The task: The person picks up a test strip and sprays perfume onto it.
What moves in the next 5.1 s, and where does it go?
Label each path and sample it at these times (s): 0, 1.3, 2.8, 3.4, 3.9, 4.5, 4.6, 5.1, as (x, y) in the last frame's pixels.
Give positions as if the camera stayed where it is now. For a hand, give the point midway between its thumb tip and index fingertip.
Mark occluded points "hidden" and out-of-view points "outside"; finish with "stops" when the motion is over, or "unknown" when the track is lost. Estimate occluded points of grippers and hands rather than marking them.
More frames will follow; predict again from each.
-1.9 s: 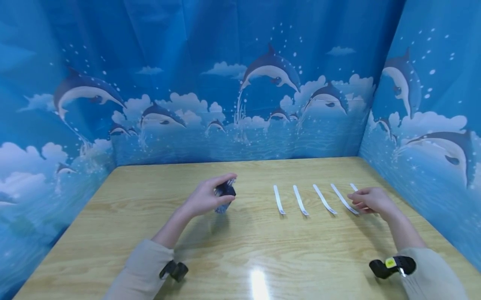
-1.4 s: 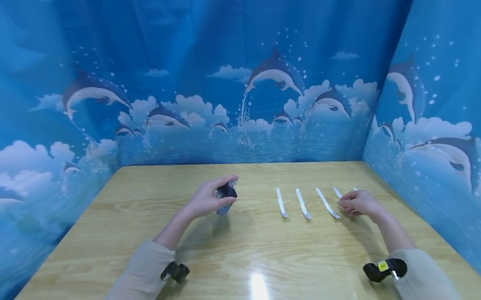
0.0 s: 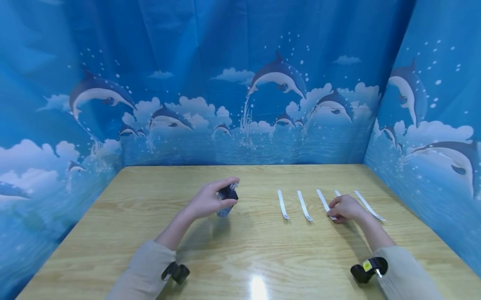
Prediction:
dark blue perfume bottle: (227, 197) (229, 195) (233, 194) (234, 194) (236, 194) stops
white paper test strip: (325, 204) (326, 198) (286, 195) (274, 198) stops
left hand: (238, 189) (238, 186) (242, 185) (245, 186) (246, 188) stops
right hand: (330, 214) (329, 208) (288, 202) (278, 205) stops

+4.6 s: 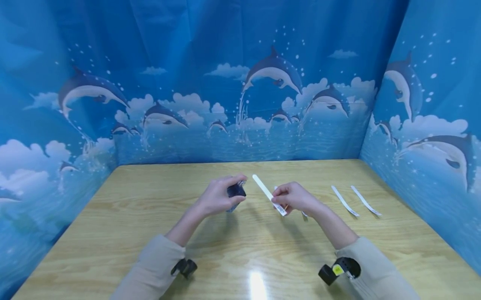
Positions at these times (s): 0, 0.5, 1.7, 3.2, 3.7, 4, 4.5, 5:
white paper test strip: (269, 195) (270, 195) (269, 195) (282, 193) (298, 187) (308, 186) (320, 192) (321, 196)
right hand: (271, 201) (272, 201) (272, 201) (283, 198) (300, 194) (311, 193) (322, 198) (324, 203)

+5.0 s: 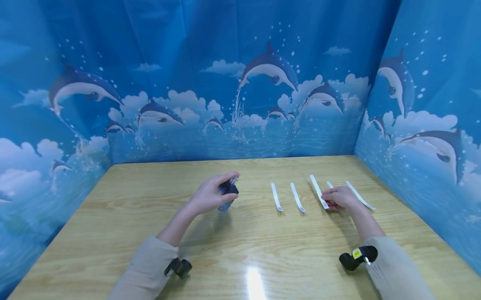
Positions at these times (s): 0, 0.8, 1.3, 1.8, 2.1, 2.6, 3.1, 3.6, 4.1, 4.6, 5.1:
right hand: (320, 198) (321, 201) (322, 201) (319, 195) (311, 195) (301, 204) (299, 205) (298, 205) (299, 201) (297, 194) (290, 192)

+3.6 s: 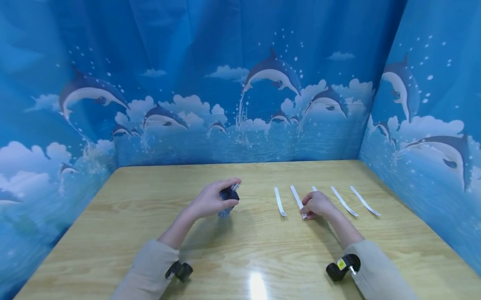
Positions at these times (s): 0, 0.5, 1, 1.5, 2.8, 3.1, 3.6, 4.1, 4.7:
dark blue perfume bottle: (228, 197) (226, 197) (226, 195) (230, 193) (235, 194) (238, 195) stops
white paper test strip: (298, 202) (299, 196) (299, 189) (291, 189) (270, 197) stops
left hand: (241, 190) (238, 190) (238, 187) (240, 185) (245, 189) (248, 190) stops
right hand: (302, 210) (302, 206) (300, 198) (293, 196) (272, 205) stops

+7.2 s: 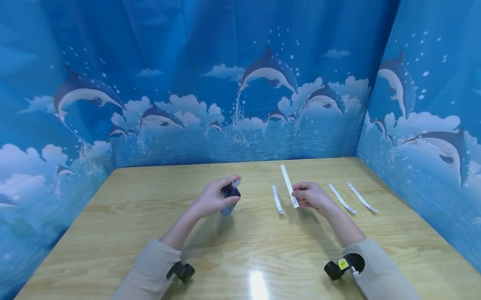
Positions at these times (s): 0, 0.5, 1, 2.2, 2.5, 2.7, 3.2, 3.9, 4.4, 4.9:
white paper test strip: (289, 186) (296, 189) (297, 193) (297, 197) (296, 197) (293, 190) stops
right hand: (291, 193) (298, 195) (300, 201) (299, 204) (300, 202) (300, 200) (290, 199) (279, 209) stops

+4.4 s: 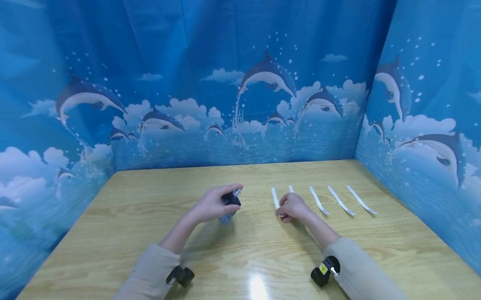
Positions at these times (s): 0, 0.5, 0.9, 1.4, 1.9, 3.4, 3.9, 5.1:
white paper test strip: (276, 202) (275, 202) (276, 198) (278, 194) (272, 192) (260, 198) (260, 197) (263, 193)
right hand: (278, 210) (278, 211) (279, 206) (279, 202) (274, 201) (262, 206) (262, 206) (264, 203)

